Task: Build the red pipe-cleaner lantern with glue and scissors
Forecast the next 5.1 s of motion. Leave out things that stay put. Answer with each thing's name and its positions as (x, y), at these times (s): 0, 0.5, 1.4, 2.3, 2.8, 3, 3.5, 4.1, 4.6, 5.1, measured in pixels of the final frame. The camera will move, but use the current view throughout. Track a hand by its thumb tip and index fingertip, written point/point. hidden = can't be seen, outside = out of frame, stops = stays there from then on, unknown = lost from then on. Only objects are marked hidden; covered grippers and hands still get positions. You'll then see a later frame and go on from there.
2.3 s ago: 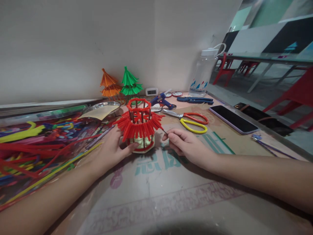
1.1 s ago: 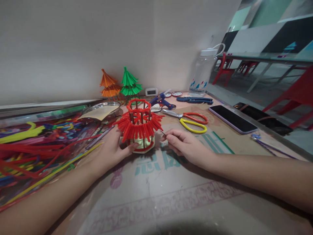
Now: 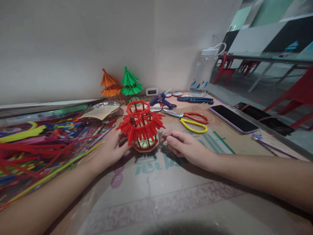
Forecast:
left hand: (134, 139)/(135, 135) (135, 137)/(136, 130) (135, 138)/(134, 129) stops
right hand: (163, 137)/(163, 144) (165, 136)/(163, 148) (164, 137)/(163, 146) (165, 136)/(164, 146) (165, 136)/(164, 146) (165, 137)/(163, 146) (164, 136)/(163, 146) (165, 135)/(166, 145) (165, 135)/(166, 145) (168, 132)/(166, 145)

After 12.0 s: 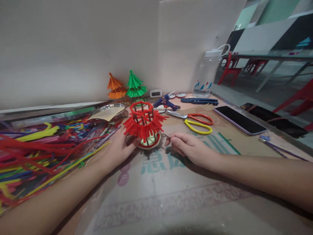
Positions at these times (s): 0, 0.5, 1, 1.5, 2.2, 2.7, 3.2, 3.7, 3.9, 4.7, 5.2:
left hand: (140, 138)/(140, 125) (141, 139)/(141, 128) (140, 140)/(142, 129) (140, 137)/(138, 124) (141, 137)/(138, 132) (139, 138)/(137, 135) (139, 140)/(137, 138) unknown

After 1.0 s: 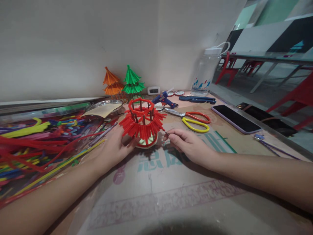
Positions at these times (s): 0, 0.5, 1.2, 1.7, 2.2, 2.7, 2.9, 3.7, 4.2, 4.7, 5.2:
left hand: (137, 137)/(139, 126) (137, 135)/(136, 121) (138, 135)/(135, 130) (136, 136)/(134, 132) (136, 137)/(134, 136) unknown
right hand: (166, 135)/(164, 142) (165, 137)/(163, 142) (166, 133)/(163, 141) (167, 132)/(165, 143) (167, 133)/(166, 142) (166, 133)/(165, 142) (167, 132)/(168, 142) (166, 133)/(165, 142) (167, 132)/(166, 142) (167, 131)/(166, 141) (168, 129)/(166, 140)

